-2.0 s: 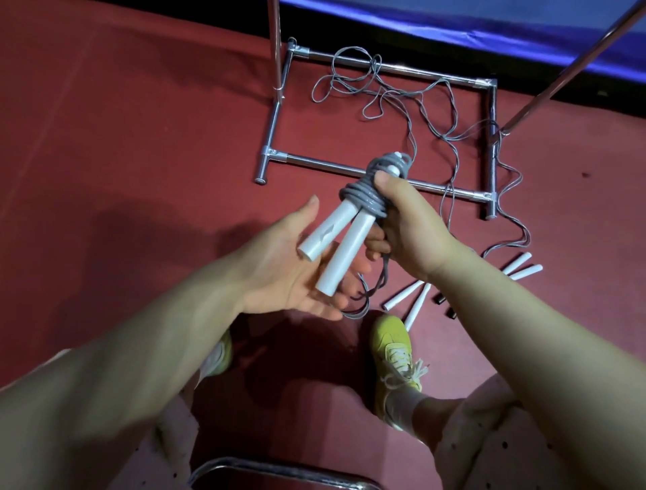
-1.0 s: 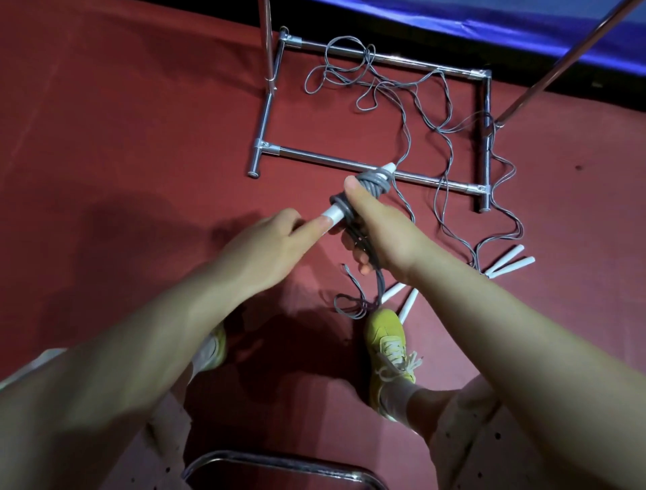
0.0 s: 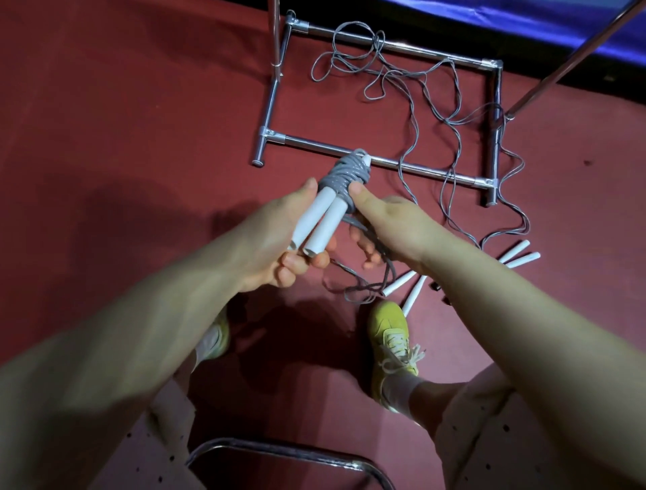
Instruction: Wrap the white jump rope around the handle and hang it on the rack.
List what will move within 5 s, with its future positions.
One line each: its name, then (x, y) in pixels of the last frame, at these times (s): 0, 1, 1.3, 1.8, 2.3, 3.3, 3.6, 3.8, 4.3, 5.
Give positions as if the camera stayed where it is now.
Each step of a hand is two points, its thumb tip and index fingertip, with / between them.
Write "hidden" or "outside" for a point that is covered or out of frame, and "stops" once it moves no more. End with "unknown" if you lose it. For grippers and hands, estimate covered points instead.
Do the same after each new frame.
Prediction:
white-handled jump rope with gray cord: (336, 194) (368, 176) (357, 171) (345, 179) (356, 198) (334, 184) (336, 192) (344, 201) (359, 185) (346, 201)
left hand: (317, 175)/(334, 248) (326, 169)/(373, 259) (311, 161)/(336, 235) (306, 162)/(322, 232) (343, 218)/(311, 212) (313, 171)/(326, 232) (322, 182)/(317, 233) (336, 203)/(306, 221) (318, 169)/(359, 250) (330, 188)/(321, 241)
right hand: (344, 180)/(351, 238) (375, 165)/(354, 190) (363, 156)/(344, 196) (360, 158)/(353, 233) (342, 177)/(352, 229) (352, 171)/(342, 240) (346, 179)/(338, 242) (346, 175)/(336, 244) (359, 172)/(351, 209) (356, 169)/(344, 252)

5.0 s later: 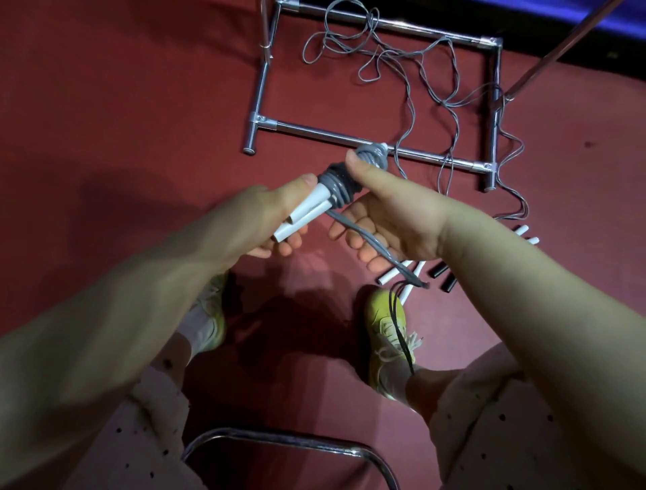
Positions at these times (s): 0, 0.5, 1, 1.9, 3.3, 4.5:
white-handled jump rope with gray cord: (335, 187) (349, 178) (322, 171) (324, 178) (315, 192) (307, 196)
left hand: (319, 173)/(310, 229) (334, 164)/(336, 222) (303, 157)/(324, 216) (320, 199)/(285, 193) (326, 215)/(300, 191) (325, 209)/(321, 201)
right hand: (345, 152)/(335, 240) (345, 159)/(355, 203) (342, 152)/(342, 229) (348, 145)/(334, 212) (328, 163)/(342, 217) (327, 160)/(338, 207)

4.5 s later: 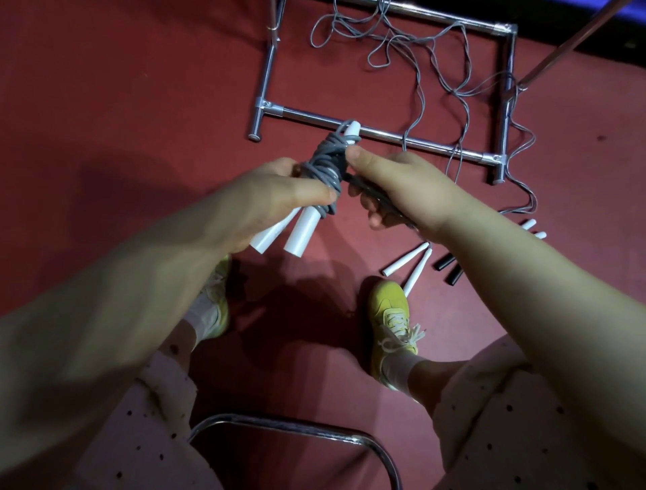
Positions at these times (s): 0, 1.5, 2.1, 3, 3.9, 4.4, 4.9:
white-handled jump rope with gray cord: (319, 182) (305, 198) (311, 182) (321, 216) (307, 209) (289, 194) (301, 208)
left hand: (338, 195)/(332, 188) (331, 182)/(329, 169) (345, 185)/(332, 149) (338, 185)/(358, 184) (341, 196)/(348, 196) (302, 124)/(329, 160) (324, 178)/(335, 175)
right hand: (340, 145)/(351, 195) (346, 206)/(350, 209) (345, 167)/(338, 185) (337, 145)/(366, 189) (352, 150)/(351, 206) (365, 173)/(371, 181) (377, 173)/(401, 180)

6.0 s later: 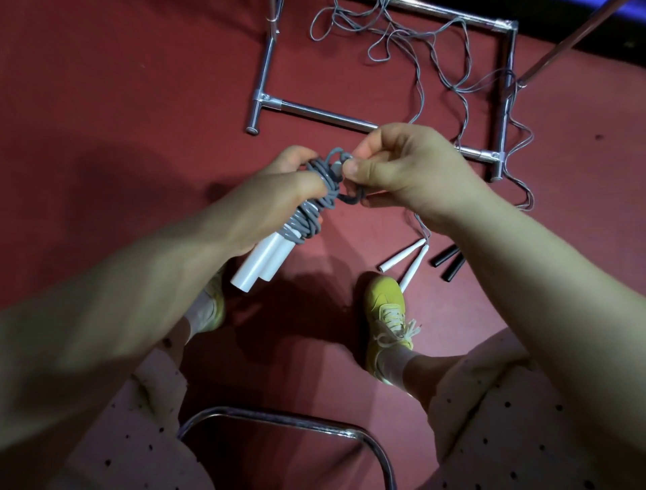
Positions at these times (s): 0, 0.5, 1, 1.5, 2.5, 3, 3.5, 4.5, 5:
white-handled jump rope with gray cord: (302, 214) (309, 219) (315, 231) (310, 200) (316, 207) (357, 193) hidden hidden hidden
left hand: (331, 190)/(335, 165) (340, 195)/(343, 150) (347, 209)/(362, 157) (330, 164)/(320, 135) (343, 180)/(335, 141) (386, 164)/(385, 133) unknown
right hand: (339, 168)/(352, 167) (339, 160)/(354, 166) (338, 158)/(367, 168) (351, 153)/(352, 125) (371, 120)/(365, 150) (407, 117)/(408, 125) unknown

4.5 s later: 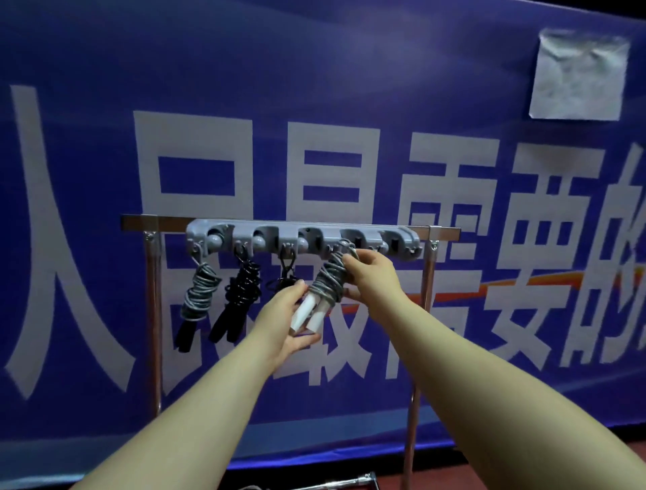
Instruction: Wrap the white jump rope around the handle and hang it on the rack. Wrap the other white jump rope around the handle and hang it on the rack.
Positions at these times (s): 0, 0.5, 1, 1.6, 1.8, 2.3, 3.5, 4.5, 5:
white-handled jump rope with gray cord: (327, 283) (329, 296) hidden hidden hidden hidden hidden hidden hidden
left hand: (304, 285)/(316, 289) (310, 315)/(315, 313) outside outside outside outside outside outside outside
right hand: (344, 256)/(339, 256) (342, 281)/(343, 277) outside outside outside outside outside outside outside

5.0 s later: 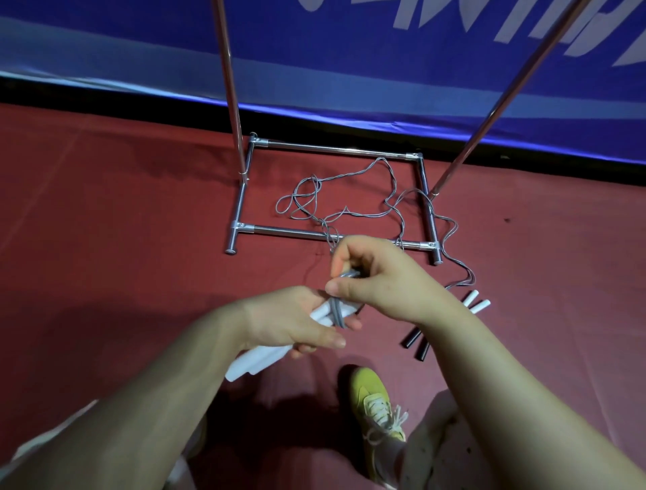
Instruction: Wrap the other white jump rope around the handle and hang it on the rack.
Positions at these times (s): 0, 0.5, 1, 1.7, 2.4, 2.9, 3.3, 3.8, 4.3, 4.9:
white-handled jump rope with gray cord: (293, 333) (287, 315) (274, 294) (291, 294) (275, 298) (316, 336) (294, 300) (290, 307) (316, 294) (316, 290)
left hand: (344, 345)/(358, 331) (345, 307)/(353, 305) (325, 281)/(326, 264) (321, 251)/(331, 258) (314, 265)/(302, 271) (358, 323)/(354, 334) (324, 269)/(330, 271) (322, 277)/(317, 272) (337, 299)/(338, 310) (326, 296)/(300, 307)
right hand: (323, 286)/(336, 279) (330, 244)/(318, 262) (332, 242)/(320, 268) (327, 248)/(342, 273) (337, 276)/(343, 285) (326, 289)/(341, 278) (339, 233)/(318, 272) (323, 254)/(325, 293) (349, 236)/(353, 274) (332, 253)/(327, 304)

